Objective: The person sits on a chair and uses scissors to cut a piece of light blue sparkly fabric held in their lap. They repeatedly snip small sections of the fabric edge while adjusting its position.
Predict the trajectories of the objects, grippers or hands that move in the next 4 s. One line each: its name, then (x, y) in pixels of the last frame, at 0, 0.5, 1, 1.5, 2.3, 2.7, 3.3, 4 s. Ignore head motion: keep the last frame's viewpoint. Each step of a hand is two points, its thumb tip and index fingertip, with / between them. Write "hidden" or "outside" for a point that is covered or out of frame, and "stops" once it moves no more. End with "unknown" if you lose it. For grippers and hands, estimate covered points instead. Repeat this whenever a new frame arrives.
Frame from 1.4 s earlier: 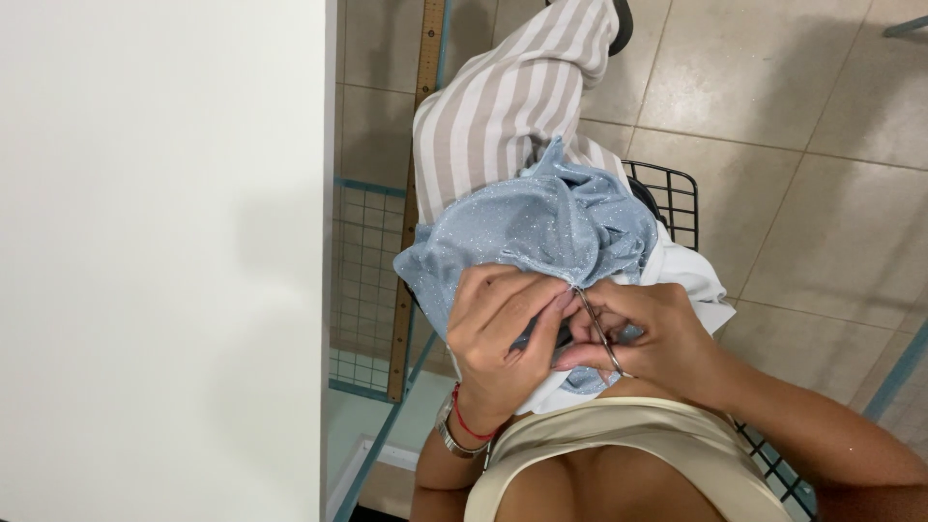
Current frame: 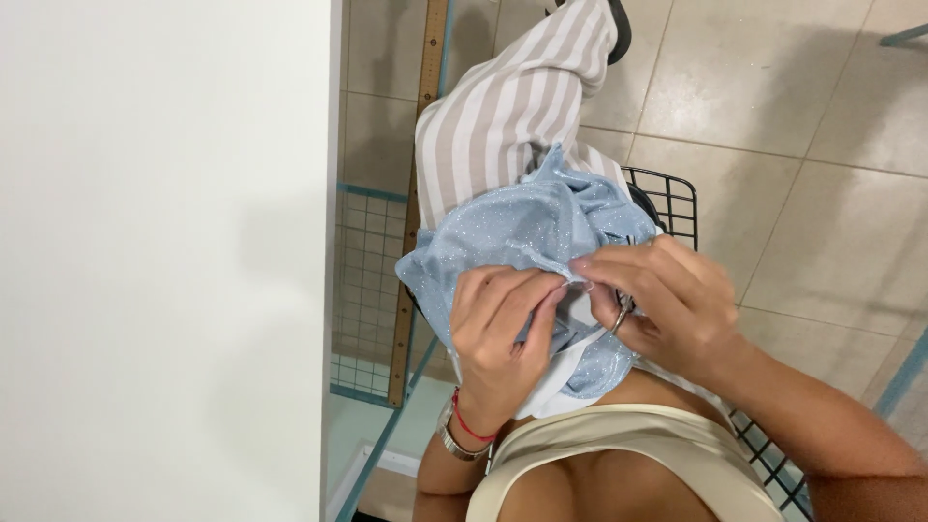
light blue sparkly garment with white lining: (539, 264) (542, 261) (566, 284) (569, 291) (556, 294) (549, 308) (547, 313) (545, 304)
small metal scissors: (622, 312) (645, 287) (728, 210) (673, 202) (608, 153) (589, 198) (563, 187) (611, 190)
left hand: (558, 282)/(564, 280) (574, 286)/(565, 269) (555, 274)/(559, 269) (560, 263)/(533, 209) (479, 265)/(498, 257) (463, 253)/(486, 265) (462, 264)/(505, 236) (411, 264)/(424, 225)
right hand: (592, 278)/(576, 267) (601, 268)/(592, 257) (701, 155)/(701, 145) (612, 214)/(627, 196) (567, 155)/(560, 129) (561, 216)/(521, 182) (524, 208)/(517, 179) (564, 219)/(559, 169)

